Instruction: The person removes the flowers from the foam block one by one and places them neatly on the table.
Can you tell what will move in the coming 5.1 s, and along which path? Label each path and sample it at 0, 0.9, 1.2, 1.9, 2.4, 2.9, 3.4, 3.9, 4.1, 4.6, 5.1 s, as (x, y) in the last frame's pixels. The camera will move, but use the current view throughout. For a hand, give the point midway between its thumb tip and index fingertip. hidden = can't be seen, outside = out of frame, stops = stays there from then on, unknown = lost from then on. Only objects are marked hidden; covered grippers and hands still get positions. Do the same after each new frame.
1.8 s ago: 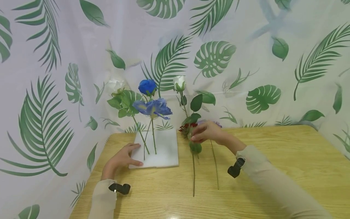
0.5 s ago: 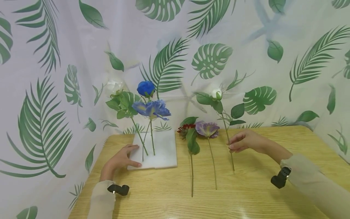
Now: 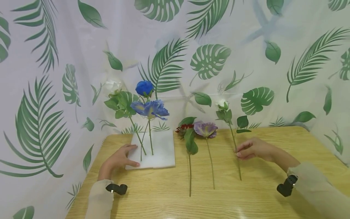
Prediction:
small white rose with dark leaves: (232, 135) (233, 144) (233, 146) (229, 152) stops
right hand: (237, 149) (240, 156) (239, 157) (234, 158) (233, 160) (233, 160) (233, 158) (222, 145) (208, 138) (169, 135) (153, 140)

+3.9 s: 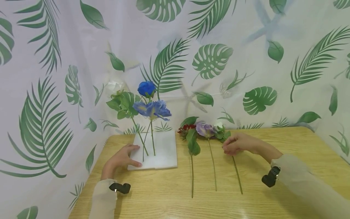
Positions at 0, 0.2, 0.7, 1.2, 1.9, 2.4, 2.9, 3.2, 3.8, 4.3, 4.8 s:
blue-violet iris flower: (148, 128) (148, 128) (148, 128) (148, 128) (148, 128) (148, 128) (146, 125) (147, 122) (160, 118) (189, 113) (215, 112)
right hand: (225, 145) (210, 138) (171, 135) (155, 140) (150, 145) (149, 146) (150, 144) (153, 143) (170, 140) (194, 134) (218, 133)

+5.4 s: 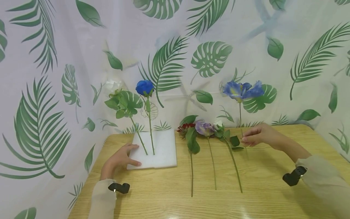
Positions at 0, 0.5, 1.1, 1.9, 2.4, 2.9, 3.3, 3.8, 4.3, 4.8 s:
blue-violet iris flower: (241, 118) (249, 131) (251, 138) (248, 143) (248, 145) (247, 146) (246, 147) (244, 148) stops
right hand: (242, 137) (254, 144) (258, 149) (254, 152) (253, 153) (253, 154) (252, 154) (249, 156) stops

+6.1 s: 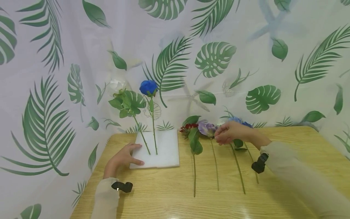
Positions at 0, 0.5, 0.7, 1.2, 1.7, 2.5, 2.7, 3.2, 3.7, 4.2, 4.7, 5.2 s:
blue rose: (153, 117) (153, 117) (153, 117) (153, 117) (152, 117) (146, 118) (148, 117) (151, 117) (152, 113) (156, 117) (174, 116) (198, 115)
right hand: (218, 136) (184, 131) (175, 130) (164, 133) (161, 137) (158, 139) (159, 139) (160, 139) (161, 135) (170, 138) (187, 136) (207, 136)

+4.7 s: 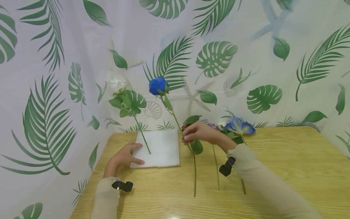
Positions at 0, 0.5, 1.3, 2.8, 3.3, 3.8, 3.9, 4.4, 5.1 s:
blue rose: (174, 116) (199, 115) (242, 113) (267, 141) (266, 145) (264, 150) (264, 150) stops
right hand: (188, 136) (208, 136) (244, 135) (274, 154) (273, 156) (271, 158) (270, 158) stops

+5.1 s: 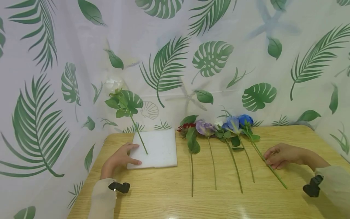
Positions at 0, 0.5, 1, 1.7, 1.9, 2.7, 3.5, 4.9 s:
right hand: (264, 156) (262, 147) (240, 130) (184, 124) (173, 125) (153, 134) (151, 140) (150, 141)

